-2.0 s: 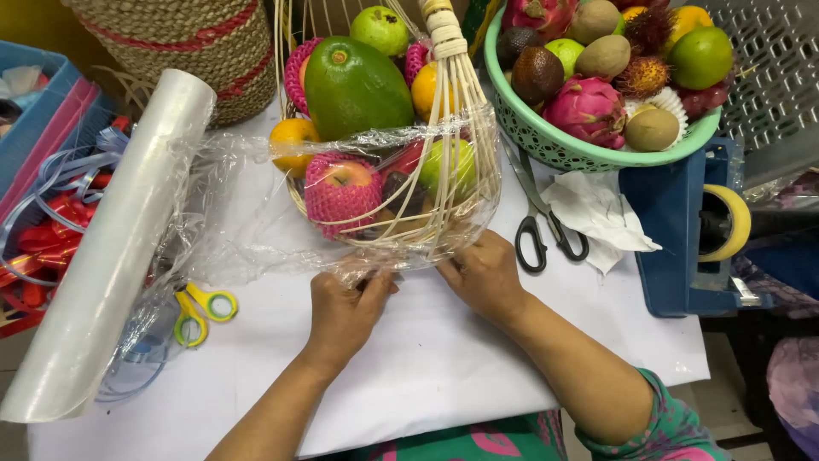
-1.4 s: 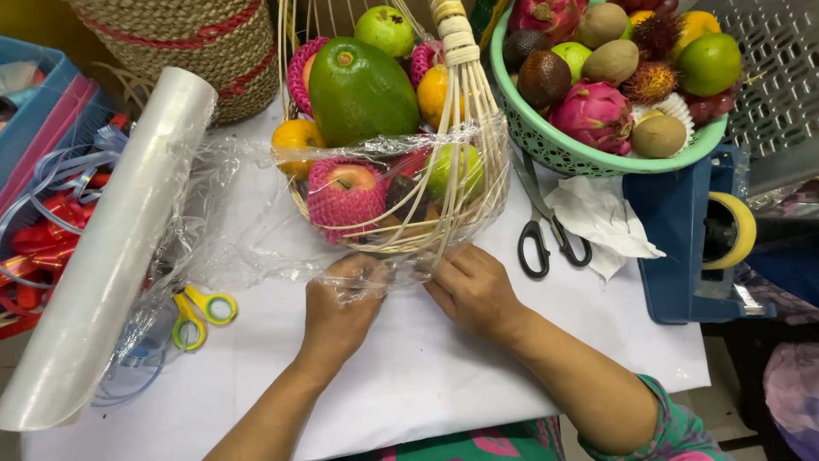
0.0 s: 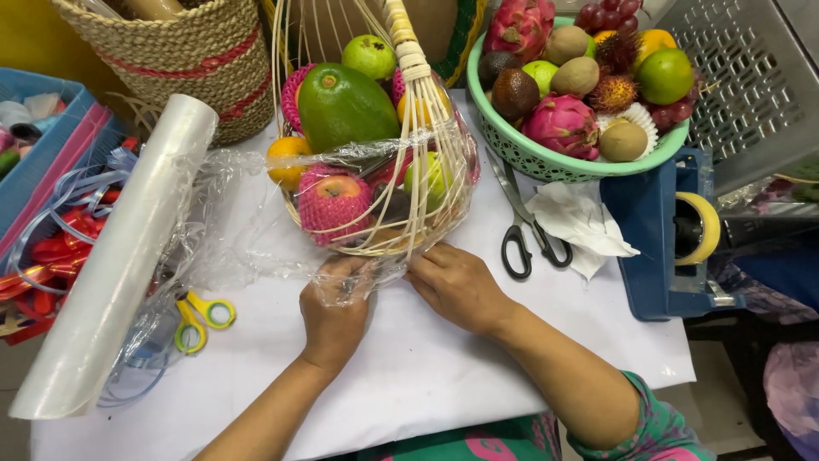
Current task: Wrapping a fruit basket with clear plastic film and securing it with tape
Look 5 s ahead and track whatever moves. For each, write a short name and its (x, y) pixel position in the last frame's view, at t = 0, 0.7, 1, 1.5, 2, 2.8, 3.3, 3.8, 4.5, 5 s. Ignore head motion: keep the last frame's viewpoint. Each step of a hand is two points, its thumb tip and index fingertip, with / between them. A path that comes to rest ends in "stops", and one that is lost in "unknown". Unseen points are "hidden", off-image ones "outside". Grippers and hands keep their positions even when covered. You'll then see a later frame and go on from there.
strip of clear adhesive tape: hidden hidden hidden hidden hidden (716, 273) (714, 273) (729, 271) (727, 299) (721, 298)
left hand: (373, 265)/(369, 267) (368, 263)/(360, 266) (366, 266)/(358, 266) (365, 263)/(359, 264) (362, 268)/(354, 267) stops
right hand: (404, 267)/(406, 266) (411, 269)/(416, 269) (413, 265)/(411, 262) (408, 271)/(409, 269) (584, 259)/(581, 261) (724, 284)/(727, 285) (718, 286)/(716, 282) (738, 282)/(742, 286) (742, 310)/(737, 316) (732, 311)/(729, 316)

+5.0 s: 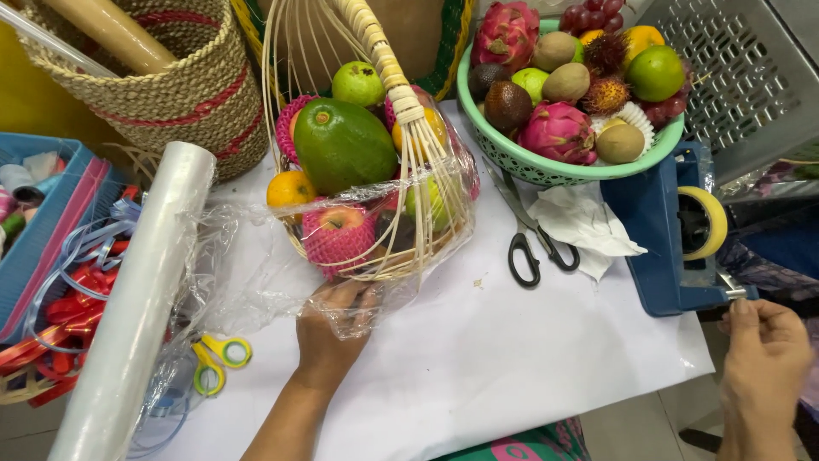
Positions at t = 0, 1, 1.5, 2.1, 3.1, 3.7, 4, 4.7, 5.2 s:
strip of clear adhesive tape: (732, 287) (732, 289) (570, 325) (411, 296) (411, 295) (418, 289) (421, 285) (428, 278) (429, 277)
right hand: (744, 299)/(742, 304) (736, 301)/(731, 313) (576, 328)/(576, 319) (409, 295)/(402, 294) (409, 306)/(401, 298) (418, 298)/(409, 302) (424, 293)/(415, 295) (418, 290)/(440, 268) (417, 286)/(438, 265)

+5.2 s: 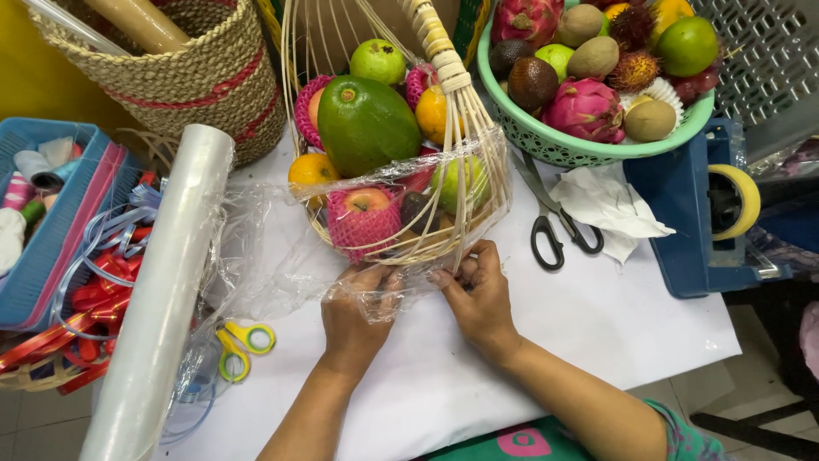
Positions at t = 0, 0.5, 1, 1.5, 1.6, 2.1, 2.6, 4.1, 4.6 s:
clear plastic film sheet: (353, 238) (352, 239) (351, 237) (353, 238) (353, 238) (355, 239) (356, 238) (365, 243) (374, 241)

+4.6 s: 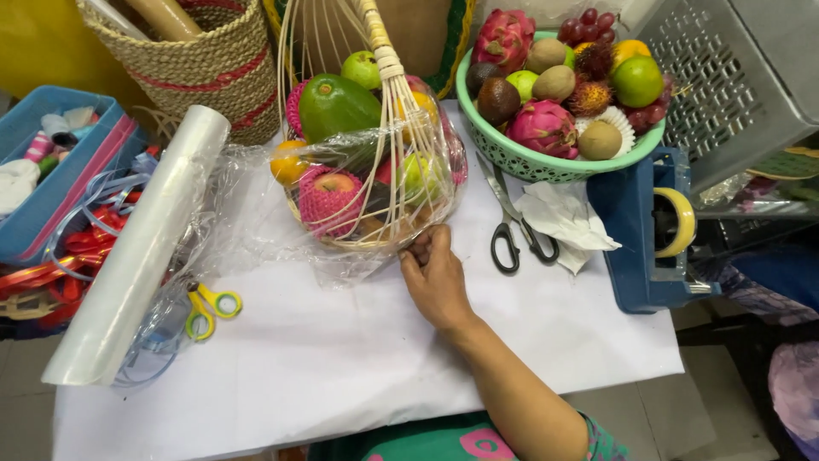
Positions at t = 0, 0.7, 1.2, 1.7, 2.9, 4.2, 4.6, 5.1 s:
clear plastic film sheet: (326, 210) (327, 205) (327, 205) (361, 175) (358, 156) (374, 137) (341, 161) (324, 179)
right hand: (408, 257)/(421, 245) (443, 237)/(449, 234) (462, 94)/(436, 99) (455, 114)/(427, 132) (433, 77)/(414, 103) (453, 66)/(443, 49) (438, 85)/(406, 71) (433, 100)/(407, 92)

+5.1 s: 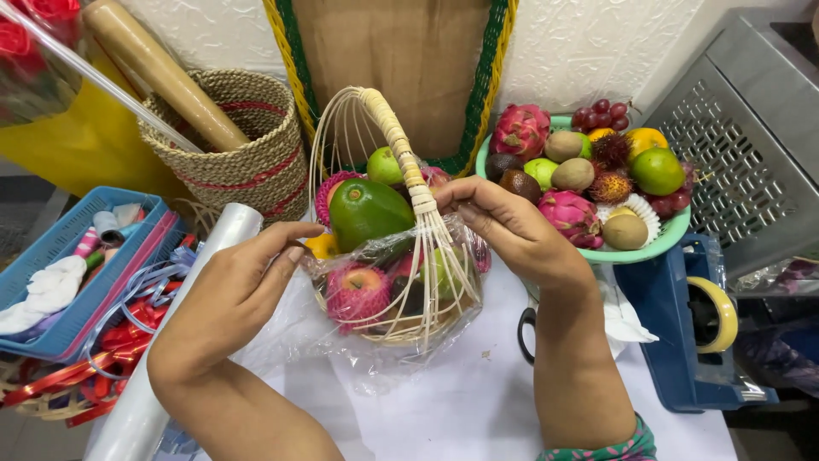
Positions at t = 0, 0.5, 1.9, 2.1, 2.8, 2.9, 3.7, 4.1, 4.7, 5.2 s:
clear plastic film sheet: (356, 297) (351, 295) (364, 292) (364, 296) (371, 307) (368, 305) (358, 292) (354, 291) (346, 300) (345, 302)
left hand: (301, 252)/(324, 231) (286, 238)/(300, 246) (272, 233)/(298, 232) (259, 237)/(281, 227) (331, 255)/(352, 248) (325, 255)/(348, 252) (270, 234)/(287, 243) (258, 230)/(284, 231) (262, 245)/(292, 247) (289, 278)/(308, 259)
right hand: (460, 210)/(435, 200) (466, 198)/(450, 196) (456, 209)/(428, 198) (462, 222)/(425, 213) (485, 214)/(463, 218) (489, 211)/(469, 212) (489, 191)/(469, 191) (418, 287)/(437, 241) (404, 254)/(402, 257) (402, 253)/(403, 257)

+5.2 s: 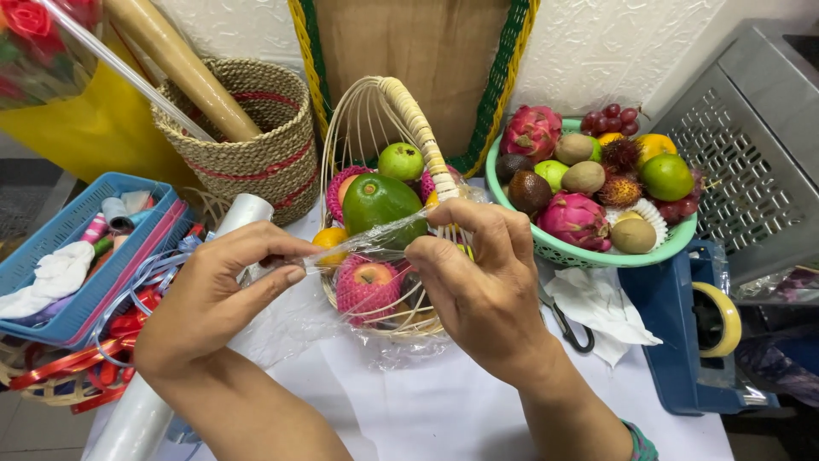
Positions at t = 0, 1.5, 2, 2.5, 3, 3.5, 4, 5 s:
clear plastic film sheet: (356, 295) (369, 287) (373, 289) (374, 285) (380, 289) (376, 274) (384, 270) (385, 266)
left hand: (300, 269)/(318, 251) (317, 192)/(309, 179) (334, 218)/(350, 193) (352, 193)/(357, 207) (373, 215)/(383, 187) (336, 179)/(338, 199) (370, 189)/(372, 201) (377, 181)/(385, 201)
right hand: (415, 247)/(416, 251) (424, 252)/(419, 273) (425, 254)/(420, 272) (426, 252)/(419, 272) (414, 254)/(415, 271) (423, 255)/(418, 272) (417, 250)/(414, 268) (415, 252)/(406, 265)

